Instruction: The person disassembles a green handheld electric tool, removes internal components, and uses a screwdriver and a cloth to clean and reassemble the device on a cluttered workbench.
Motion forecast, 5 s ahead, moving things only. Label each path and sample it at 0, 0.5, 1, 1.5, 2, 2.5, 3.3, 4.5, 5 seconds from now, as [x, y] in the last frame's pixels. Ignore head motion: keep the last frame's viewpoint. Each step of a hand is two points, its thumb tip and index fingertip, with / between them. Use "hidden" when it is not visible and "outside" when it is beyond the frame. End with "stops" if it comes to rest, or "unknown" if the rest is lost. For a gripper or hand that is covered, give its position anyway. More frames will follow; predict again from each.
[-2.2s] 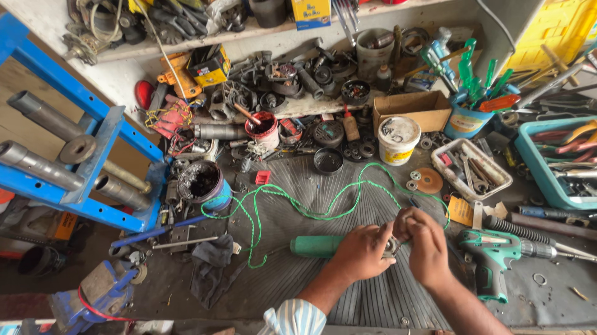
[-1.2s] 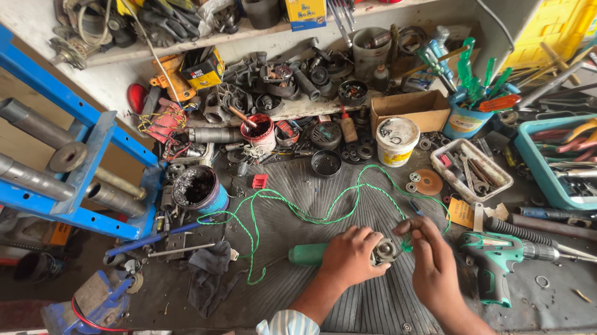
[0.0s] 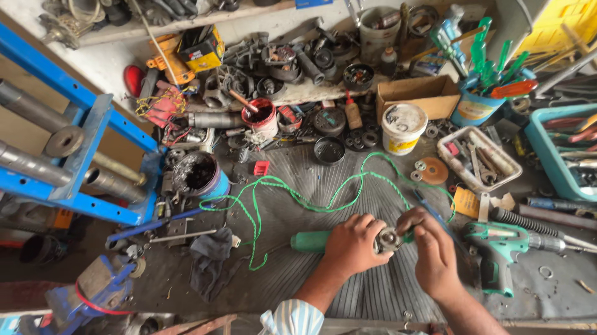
green angle grinder: [319, 242] [319, 252] [311, 250] [316, 219] [315, 218] [313, 222] [322, 259] [337, 271] [339, 269]
green-handled screwdriver: [407, 238] hidden hidden hidden hidden [414, 224] [421, 231] [414, 223] [411, 221]
left hand: [389, 255]/[383, 228] [389, 255]/[383, 228] [376, 266]/[375, 218] [375, 263]/[372, 224] [373, 269]/[374, 228] [374, 261]/[372, 223] [394, 258]/[386, 218] [404, 243]/[407, 233] [402, 240]/[405, 233]
right hand: [421, 230]/[404, 236] [429, 222]/[416, 234] [423, 226]/[411, 234] [424, 254]/[417, 260] [420, 258]/[406, 261] [429, 219]/[416, 229] [443, 204]/[413, 230] [404, 235]/[402, 226] [401, 235]/[398, 220]

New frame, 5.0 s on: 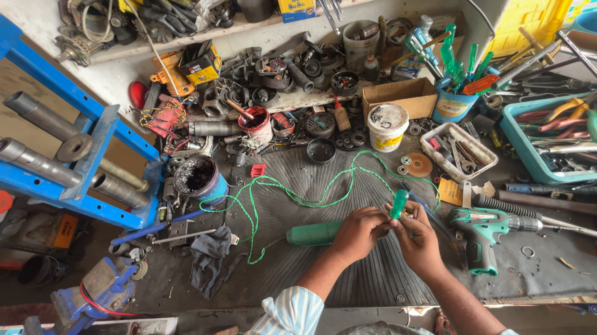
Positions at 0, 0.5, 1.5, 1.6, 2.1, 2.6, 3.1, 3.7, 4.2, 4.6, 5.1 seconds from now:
green angle grinder: [325, 234] [324, 237] [324, 233] [322, 233] [324, 230] [324, 230] [324, 230] [306, 237] [310, 239] [325, 240] [339, 235]
green-handled screwdriver: [397, 207] [397, 216] [389, 204] [376, 198] [335, 185] [286, 219] [293, 215] stops
metal gear and spindle assembly: [378, 226] [378, 226] [378, 226] [378, 226] [378, 226] [378, 226] [378, 226] [378, 226] [394, 204] [438, 234] [458, 244]
left hand: [391, 227]/[393, 220] [390, 230]/[388, 217] [392, 227]/[385, 223] [387, 219]/[383, 216] [361, 204]/[361, 192] [273, 225]/[280, 220] [309, 230]/[310, 219] [370, 247]/[360, 213] [370, 246]/[357, 210] [382, 224]/[383, 210] [427, 207]/[430, 208]
right hand: [390, 223]/[387, 210] [384, 224]/[385, 209] [392, 224]/[391, 207] [396, 223]/[399, 209] [385, 240]/[390, 234] [358, 181]/[361, 174] [379, 191]/[380, 185] [381, 227]/[381, 218] [401, 209]/[401, 197] [450, 233]/[445, 224] [474, 243]/[465, 232]

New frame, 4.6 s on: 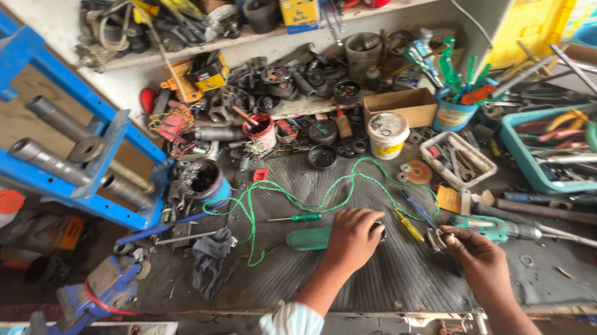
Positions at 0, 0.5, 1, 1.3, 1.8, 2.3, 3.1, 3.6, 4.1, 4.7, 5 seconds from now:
green angle grinder: [321, 238] [335, 232] stops
metal gear and spindle assembly: [437, 240] [456, 251] [449, 252] [424, 234] [389, 220] [381, 232] [374, 236] [385, 234] [388, 241] [390, 241] [407, 229]
blue hacksaw blade: [422, 212] [435, 225] [404, 204] [362, 230] [340, 225] [325, 208] [329, 218] [330, 213] [348, 222] [338, 209] [334, 215]
left hand: [381, 229]/[382, 215] [426, 214]/[429, 215] [401, 207]/[405, 200] [350, 240]/[355, 236] [327, 227]/[335, 225] [317, 200]/[317, 200] [315, 209]/[316, 207] [328, 213]/[329, 210] [327, 202]/[328, 201] [318, 194]/[320, 193] [313, 203]/[315, 201]
right hand: [449, 240]/[444, 230] [473, 250]/[464, 239] [463, 254]/[457, 245] [436, 237]/[433, 227] [395, 221]/[394, 213] [393, 232]/[389, 227] [391, 244]/[380, 229] [407, 245]/[388, 226] [400, 239]/[395, 235] [403, 241]/[396, 235] [422, 223]/[413, 220]

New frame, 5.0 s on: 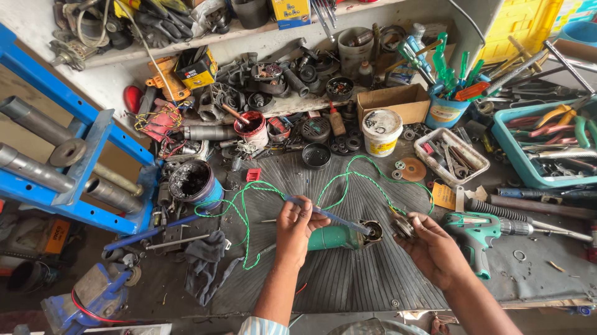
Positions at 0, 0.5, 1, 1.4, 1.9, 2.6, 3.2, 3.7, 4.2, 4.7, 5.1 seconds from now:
metal gear and spindle assembly: [403, 227] [397, 238] [390, 251] [394, 250] [398, 247] [390, 251] [384, 257] [399, 245] [392, 254] stops
blue hacksaw blade: [330, 216] [347, 227] [337, 216] [352, 229] [336, 212] [344, 226] [353, 224] [352, 236] [356, 234] [331, 208] [338, 220]
left hand: [309, 203]/[310, 202] [327, 214]/[328, 212] [325, 204]/[326, 205] [330, 205]/[331, 204] [322, 203]/[322, 201] [332, 216]/[332, 215] [348, 209]/[347, 207] [335, 222]/[336, 217] [337, 210]/[338, 209] [313, 200]/[313, 199] [324, 211]/[324, 210]
right hand: [417, 221]/[408, 217] [401, 246]/[394, 228] [398, 261]/[389, 244] [403, 259]/[395, 245] [403, 257]/[396, 238] [384, 263]/[392, 238] [385, 272]/[381, 247] [397, 263]/[396, 233] [395, 268]/[386, 242] [399, 271]/[389, 246] [391, 269]/[392, 247]

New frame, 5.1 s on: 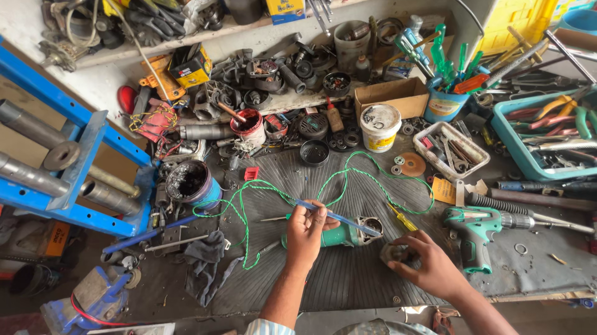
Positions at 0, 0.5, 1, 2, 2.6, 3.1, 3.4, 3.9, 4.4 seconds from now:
metal gear and spindle assembly: [394, 254] [393, 255] [392, 254] [399, 285] [389, 270] [390, 264] [392, 264] [394, 257] [417, 243]
blue hacksaw blade: [338, 218] [297, 211] stops
dark grey cloth: [204, 263] [204, 263] [208, 250] [384, 256] [383, 256] [385, 251] [393, 254] [363, 256] [344, 265]
left hand: [324, 209]/[324, 207] [294, 216]/[295, 210] [210, 252]/[197, 246] [378, 285]/[376, 269] [382, 287]/[384, 259] [394, 276]/[383, 254] [390, 266]/[381, 259] [313, 231]/[322, 228] [296, 248]/[306, 252]
right hand: [392, 266]/[393, 243] [399, 260]/[395, 243] [394, 257]/[401, 245] [404, 260]/[393, 257] [399, 258]/[398, 272] [403, 254]/[388, 254] [397, 258]/[387, 249] [404, 249]/[391, 260] [433, 244]/[421, 240]

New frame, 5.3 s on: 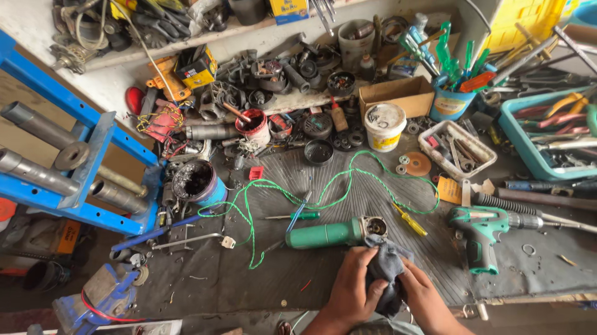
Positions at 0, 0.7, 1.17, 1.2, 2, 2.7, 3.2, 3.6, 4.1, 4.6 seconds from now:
dark grey cloth: [386, 271] [381, 270] [371, 274] [370, 274] [366, 277] [355, 278] [385, 273] [385, 262] [398, 259] [454, 248]
left hand: [386, 282]/[374, 250] [366, 254]/[367, 245] [338, 250]/[353, 246] [332, 250]/[347, 242] [355, 251]/[364, 251] [338, 270]/[336, 250] [383, 268]/[373, 275] [389, 279]/[386, 265] [377, 265]/[370, 252] [346, 272]/[344, 254]
right hand: [401, 263]/[390, 255] [383, 265]/[385, 260] [399, 267]/[399, 267] [402, 262]/[401, 265] [382, 277]/[384, 269] [347, 214]/[350, 200] [375, 311]/[381, 259] [400, 274]/[404, 264] [436, 254]/[425, 233] [470, 235]/[484, 240]

